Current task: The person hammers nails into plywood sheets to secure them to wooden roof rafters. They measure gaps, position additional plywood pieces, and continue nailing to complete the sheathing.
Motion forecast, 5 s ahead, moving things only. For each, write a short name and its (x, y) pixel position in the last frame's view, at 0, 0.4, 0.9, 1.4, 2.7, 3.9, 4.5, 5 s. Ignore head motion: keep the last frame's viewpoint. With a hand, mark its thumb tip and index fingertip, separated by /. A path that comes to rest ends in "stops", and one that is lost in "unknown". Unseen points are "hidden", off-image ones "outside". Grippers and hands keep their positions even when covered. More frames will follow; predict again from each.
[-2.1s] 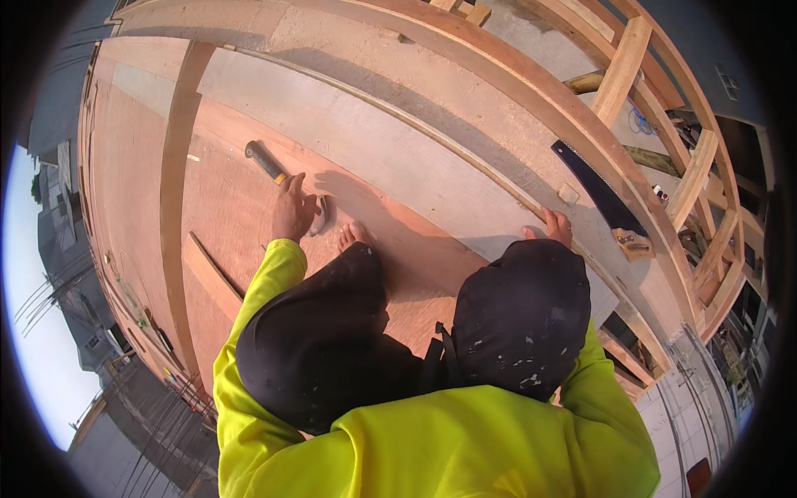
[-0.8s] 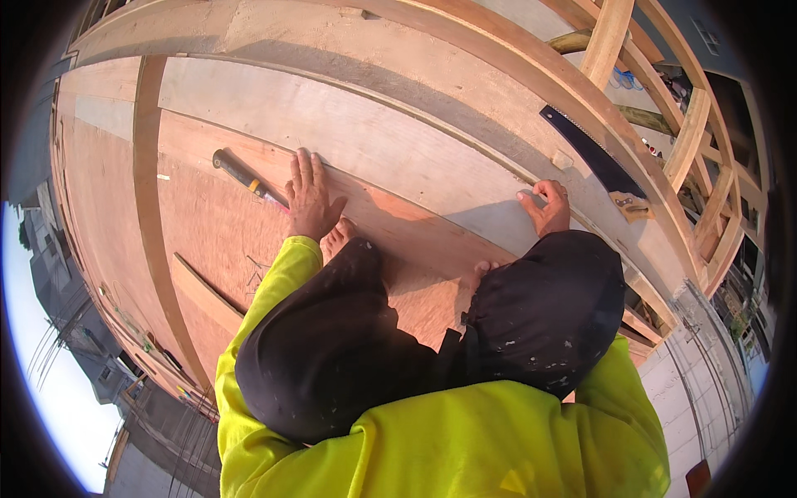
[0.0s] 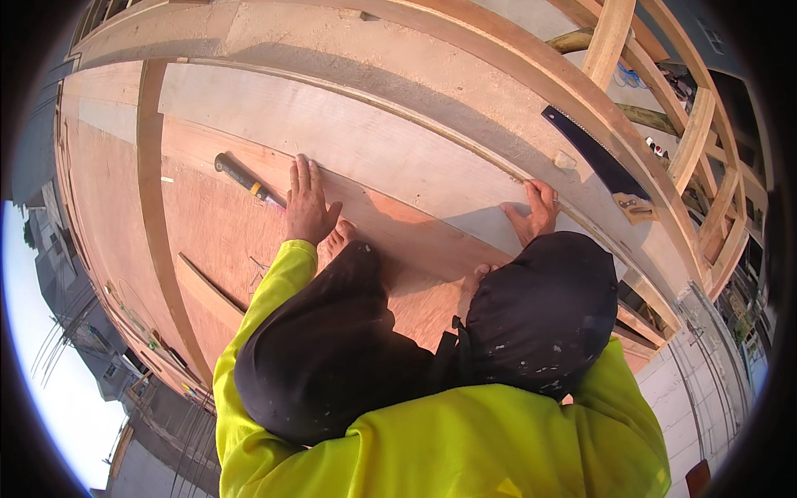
pale grey plywood strip: (398, 156) (376, 141) (350, 95) (251, 140) (131, 222) stops
long reddish plywood strip: (214, 296) (214, 296) (214, 296) (214, 296) (214, 296) (214, 296) (307, 423) (329, 443)
left hand: (335, 205)/(311, 162) (340, 205)/(313, 164) (330, 178)/(293, 161) (208, 235)/(211, 216) (396, 345)/(399, 342) (363, 369)/(370, 356) (355, 390)/(360, 383) (394, 418)/(397, 411)
right hand: (504, 211)/(525, 183) (510, 201)/(530, 188) (514, 170)/(532, 174) (333, 114)/(338, 88) (336, 187)/(327, 151) (340, 136)/(335, 110) (294, 211)/(283, 189) (128, 288)/(119, 242)

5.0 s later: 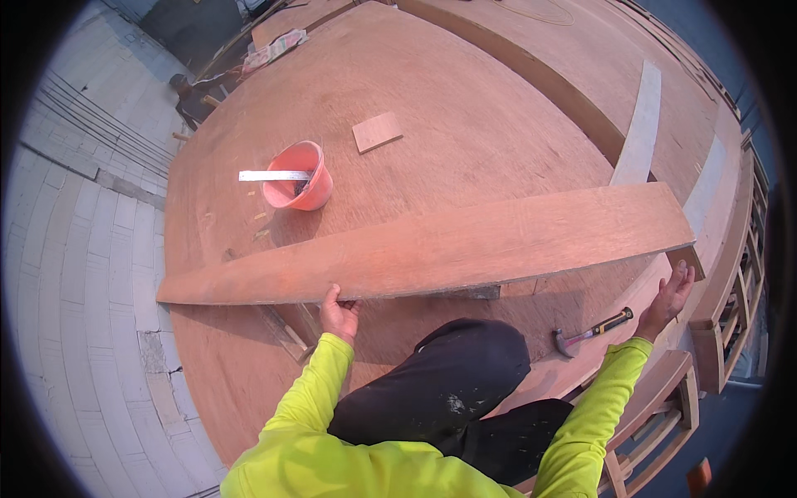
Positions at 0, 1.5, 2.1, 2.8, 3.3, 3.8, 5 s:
long reddish plywood strip: (398, 255) (581, 290) (611, 398) (550, 389) (540, 395) (538, 400) (581, 368)
left hand: (335, 283)/(336, 281) (601, 325)/(615, 291) (691, 347)/(690, 345) (633, 340)/(627, 342) (624, 336)/(617, 335) (595, 390)/(609, 405) (568, 411)/(594, 408)
right hand: (682, 264)/(689, 267) outside outside (399, 485)/(389, 477) (392, 477)/(388, 471) (387, 468)/(384, 465) (383, 467)/(380, 466)

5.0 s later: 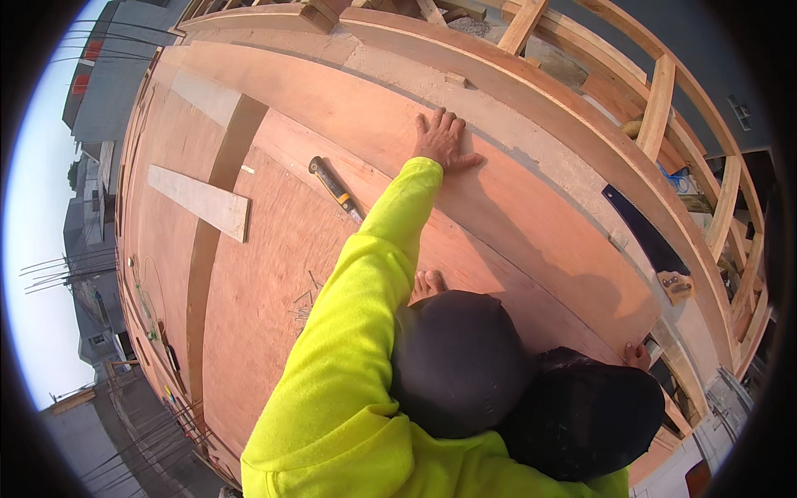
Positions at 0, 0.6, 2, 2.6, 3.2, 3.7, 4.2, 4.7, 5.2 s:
long reddish plywood strip: (430, 156) (487, 191) (534, 217) (540, 217) (464, 187) (432, 158) (356, 118) (326, 100) (301, 89)
left hand: (477, 162)/(459, 120) (466, 162)/(455, 118) (434, 162)/(471, 116) (430, 163)/(465, 117) (436, 178)/(414, 124) (450, 180)/(420, 135) (341, 105)/(308, 111) (349, 112)/(317, 117) (348, 115)/(317, 121)
right hand: (630, 343)/(631, 340) (637, 340)/(632, 342) (628, 341)/(624, 337) (643, 337)/(638, 334) (632, 266)/(653, 255) (553, 251)/(581, 212) (574, 253)/(592, 225) (530, 177)/(535, 158) (336, 95)/(350, 79)

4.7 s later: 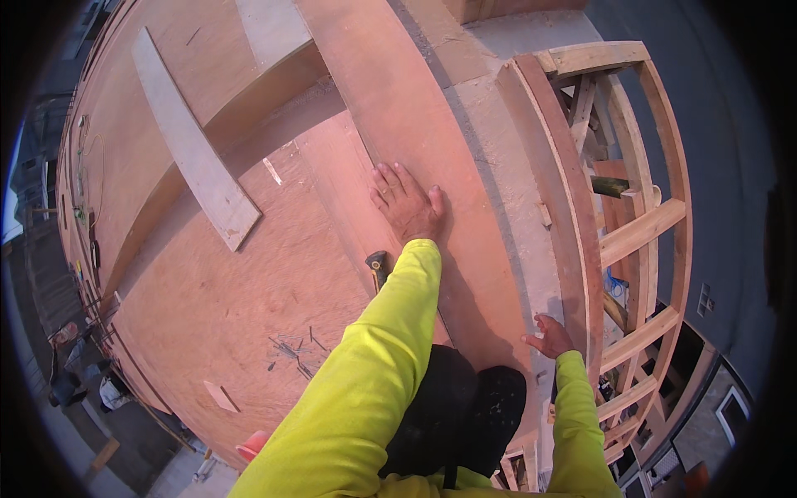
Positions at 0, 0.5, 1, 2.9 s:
long reddish plywood strip: (417, 149) (392, 95) (382, 94) (345, 98)
left hand: (435, 189)/(394, 164) (434, 202)/(392, 174) (441, 208)/(399, 182) (341, 117)/(336, 139)
right hand: (525, 341)/(538, 320) (433, 153)/(457, 136) (424, 103)/(435, 99) unknown

